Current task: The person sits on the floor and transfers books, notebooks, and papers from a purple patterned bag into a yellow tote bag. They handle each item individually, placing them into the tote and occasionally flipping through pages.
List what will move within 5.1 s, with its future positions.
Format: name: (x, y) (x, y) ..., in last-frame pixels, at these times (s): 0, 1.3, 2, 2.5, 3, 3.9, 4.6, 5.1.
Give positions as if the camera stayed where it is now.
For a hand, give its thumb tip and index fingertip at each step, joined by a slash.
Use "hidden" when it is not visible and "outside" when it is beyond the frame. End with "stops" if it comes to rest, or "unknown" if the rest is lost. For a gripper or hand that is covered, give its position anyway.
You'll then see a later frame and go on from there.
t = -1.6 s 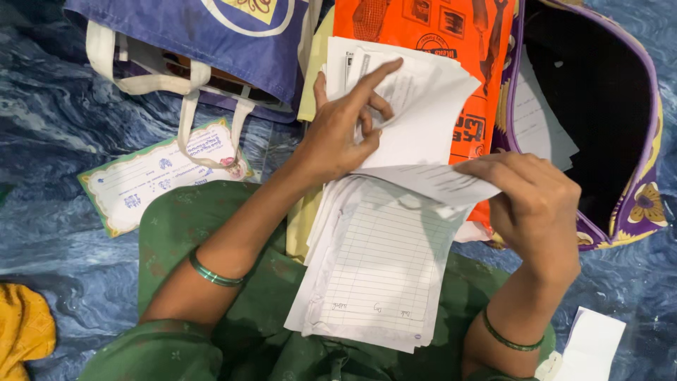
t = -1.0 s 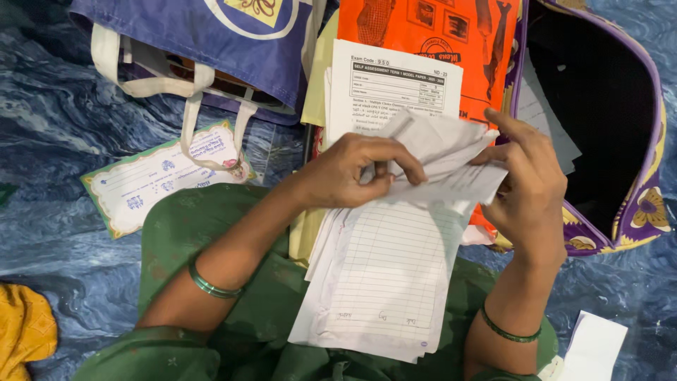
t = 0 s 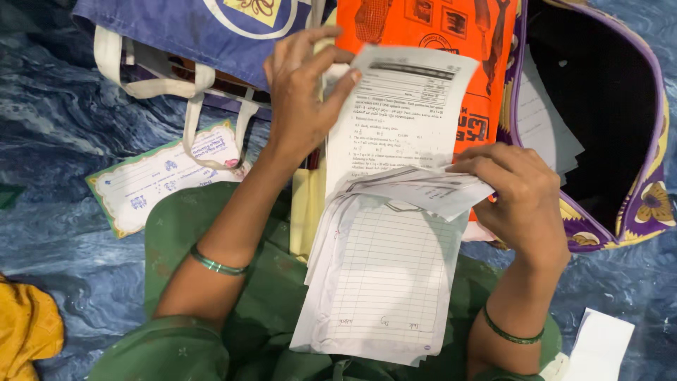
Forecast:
stack of white papers with index page: (389, 212) (385, 215) (397, 235) (454, 178) (404, 149) (399, 166) (587, 255) (468, 313)
orange plastic shopping bag: (444, 37) (444, 37) (444, 37) (444, 37) (444, 37) (444, 37) (444, 37) (451, 89)
left hand: (362, 82)/(354, 70) (351, 107)/(338, 82) (403, 160)/(416, 122) (368, 153)/(382, 104) (336, 84)/(329, 66) (343, 124)/(341, 82) (420, 191)/(429, 171) (425, 203)/(459, 196)
right hand: (471, 185)/(459, 168) (477, 175)/(465, 165) (466, 157)/(468, 96) (566, 144)/(561, 131) (497, 188)/(492, 174) (465, 211)/(459, 198) (539, 328)/(538, 314) outside/(511, 373)

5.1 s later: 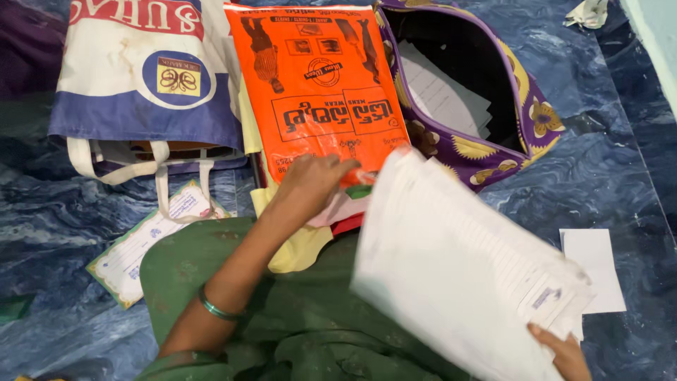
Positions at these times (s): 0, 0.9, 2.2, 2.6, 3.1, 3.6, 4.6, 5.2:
stack of white papers with index page: (465, 270) (428, 254) (372, 256) (392, 214) hidden hidden hidden hidden
orange plastic shopping bag: (319, 95) (333, 89) (338, 100) (336, 103) (318, 101) (331, 97) (376, 107) (376, 107)
loose handwritten sheets: (442, 95) (442, 95) (442, 95) (442, 95) (442, 95) (442, 95) (442, 95) (420, 138)
left hand: (336, 177)/(355, 159) (335, 148)/(356, 130) (378, 172)/(388, 166) (395, 191)/(391, 176) (377, 203)/(379, 176) (365, 188)/(380, 162) (403, 165)/(399, 160) (396, 173)/(391, 166)
right hand: (532, 325)/(530, 305) (472, 304)/(474, 289) (381, 297)/(384, 271) (374, 221)/(376, 203) (348, 141)/(338, 137) (402, 204)/(388, 197) (428, 175)/(420, 170) (403, 177)/(406, 152)

